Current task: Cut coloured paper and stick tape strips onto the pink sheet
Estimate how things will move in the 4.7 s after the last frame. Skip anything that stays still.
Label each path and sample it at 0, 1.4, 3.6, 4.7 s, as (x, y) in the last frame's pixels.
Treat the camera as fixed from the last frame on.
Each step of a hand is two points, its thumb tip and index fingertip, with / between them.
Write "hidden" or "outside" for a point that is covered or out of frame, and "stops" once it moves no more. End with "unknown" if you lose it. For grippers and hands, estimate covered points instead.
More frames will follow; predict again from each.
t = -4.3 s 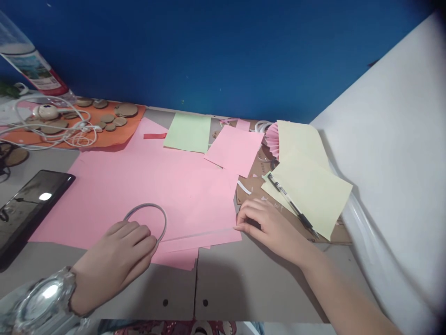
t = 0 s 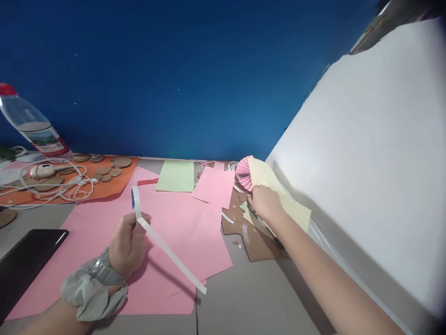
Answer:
thin tape roll: (137, 203) (173, 193) (181, 198) (186, 198)
white tape strip: (173, 256) (212, 255) (203, 256) (210, 239)
black-handled scissors: hidden (227, 200) (220, 215) (219, 214)
pale yellow paper sheet: (292, 213) (287, 222) stops
left hand: (141, 222)/(145, 218) (173, 206)/(180, 207) (182, 217)/(191, 213) (189, 216)/(195, 220)
right hand: (250, 194)/(252, 194) (229, 210)/(226, 215) (228, 219)/(226, 211) (227, 217)/(227, 210)

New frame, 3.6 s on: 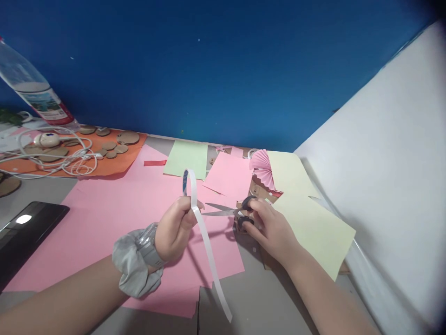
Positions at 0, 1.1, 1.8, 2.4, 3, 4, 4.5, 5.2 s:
thin tape roll: (190, 188) (196, 189) (197, 189) (198, 189) (201, 189) (203, 193) stops
white tape strip: (212, 264) (222, 244) (211, 266) (197, 261) (205, 254) (217, 255) (210, 251) (200, 247)
left hand: (190, 212)/(200, 208) (198, 212)/(205, 217) (200, 214)/(207, 215) (198, 211)/(202, 219) (202, 204)/(207, 210) (207, 207)/(201, 221) stops
right hand: (244, 218)/(243, 209) (244, 217)/(245, 208) (245, 217)/(244, 208) (245, 218)/(246, 210) (238, 223)/(239, 215) (236, 222)/(241, 221) stops

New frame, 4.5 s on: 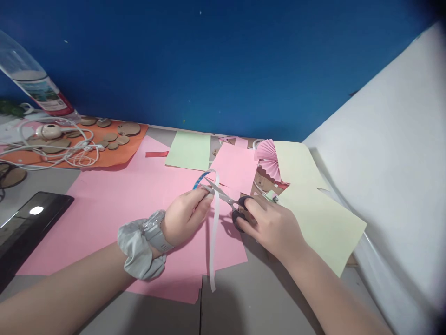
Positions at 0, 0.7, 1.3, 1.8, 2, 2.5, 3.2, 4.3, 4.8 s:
thin tape roll: (206, 181) (207, 180) (208, 179) (205, 181) (203, 182) (207, 184) (214, 189) (212, 186) (211, 186)
white tape strip: (213, 239) (203, 235) (199, 232) (246, 213) (237, 163) (223, 181) (224, 178) (223, 176) (222, 176)
black-handled scissors: (231, 202) (231, 203) (229, 201) (221, 206) (221, 206) (226, 209) (238, 216) (232, 208) (232, 208)
left hand: (210, 196)/(204, 209) (208, 195)/(203, 207) (207, 193)/(209, 203) (216, 193)/(209, 201) (214, 194)/(208, 202) (215, 198)/(211, 206) (213, 197)/(211, 213) (209, 197)/(201, 214) (208, 195)/(200, 213)
right hand: (240, 211)/(247, 213) (240, 212)/(245, 213) (238, 214)/(245, 216) (230, 219)/(233, 215) (229, 219)/(234, 218) (235, 223)/(244, 230) (238, 229)/(259, 233) (241, 221)/(254, 224) (240, 220)/(253, 222)

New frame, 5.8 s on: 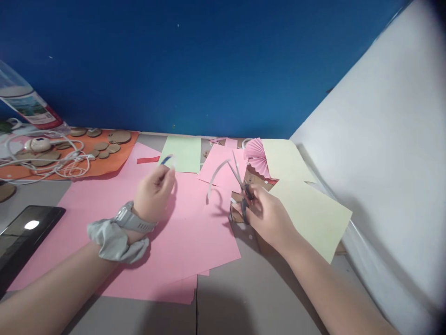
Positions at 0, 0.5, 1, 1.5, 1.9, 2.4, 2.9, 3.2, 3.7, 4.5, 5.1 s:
thin tape roll: (167, 164) (158, 173) stops
white tape strip: (214, 175) (200, 184) (174, 212) (175, 203) (194, 188) (212, 208) (230, 211) (230, 205) (204, 239) (204, 245) (211, 245)
black-handled scissors: (241, 185) (238, 200) (226, 213) (241, 180) stops
left hand: (172, 171)/(173, 183) (185, 182)/(190, 163) (192, 181)/(190, 197) (182, 173)/(185, 186) (193, 186)/(192, 198) (209, 206)/(204, 216) (211, 223)/(207, 237) (205, 215)/(202, 238) (176, 244)/(163, 262) (170, 257)/(174, 271) (166, 255)/(175, 254)
right hand: (241, 205)/(242, 200) (233, 221)/(237, 220) (231, 236)/(231, 236) (248, 192)/(248, 177) (256, 185)/(255, 172) (229, 203)/(233, 214) (273, 192)/(275, 207) (280, 190)/(283, 206) (248, 219)/(256, 234) (245, 226)/(253, 237) (254, 231)/(263, 243)

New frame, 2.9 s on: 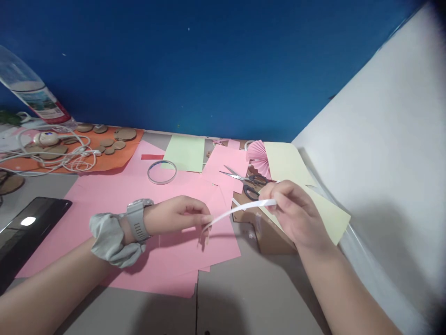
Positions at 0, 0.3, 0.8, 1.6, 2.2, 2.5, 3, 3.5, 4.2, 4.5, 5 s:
white tape strip: (233, 209) (233, 203) (207, 236) (207, 242) (212, 242) (213, 246) (206, 250) (203, 253) (202, 259) (206, 260) (175, 266)
left hand: (214, 220)/(210, 234) (209, 212)/(206, 234) (180, 239)/(167, 256) (173, 252)/(176, 266) (169, 250)/(177, 250) (174, 256)/(171, 262) (174, 251)/(161, 264) (170, 254)/(163, 260) (166, 266)/(164, 272) (171, 260)/(161, 270) (180, 246)/(169, 270)
right hand: (276, 192)/(277, 207) (282, 190)/(285, 206) (250, 219)/(257, 233) (246, 225)/(254, 236) (255, 231)/(264, 243) (255, 231)/(264, 243) (244, 234)/(256, 250) (242, 239)/(252, 252) (242, 241)/(252, 254) (245, 231)/(260, 247) (188, 265)/(198, 279)

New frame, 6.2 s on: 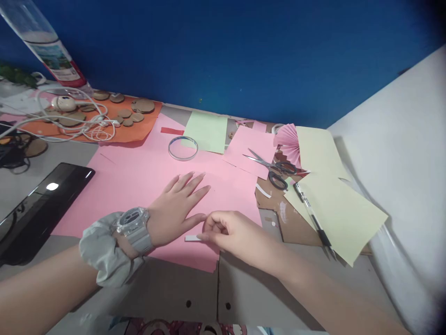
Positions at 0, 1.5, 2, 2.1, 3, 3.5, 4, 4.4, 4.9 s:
left hand: (206, 214)/(210, 188) (196, 217)/(207, 193) (196, 227)/(205, 190) (195, 227)/(206, 191) (198, 241)/(206, 186) stops
right hand: (200, 234)/(212, 243) (198, 231)/(212, 240) (201, 234)/(211, 241) (201, 234)/(211, 241) (202, 234)/(211, 241) (203, 233)/(211, 241) (204, 234)/(211, 242) (204, 234)/(213, 244) (214, 231)/(225, 240)

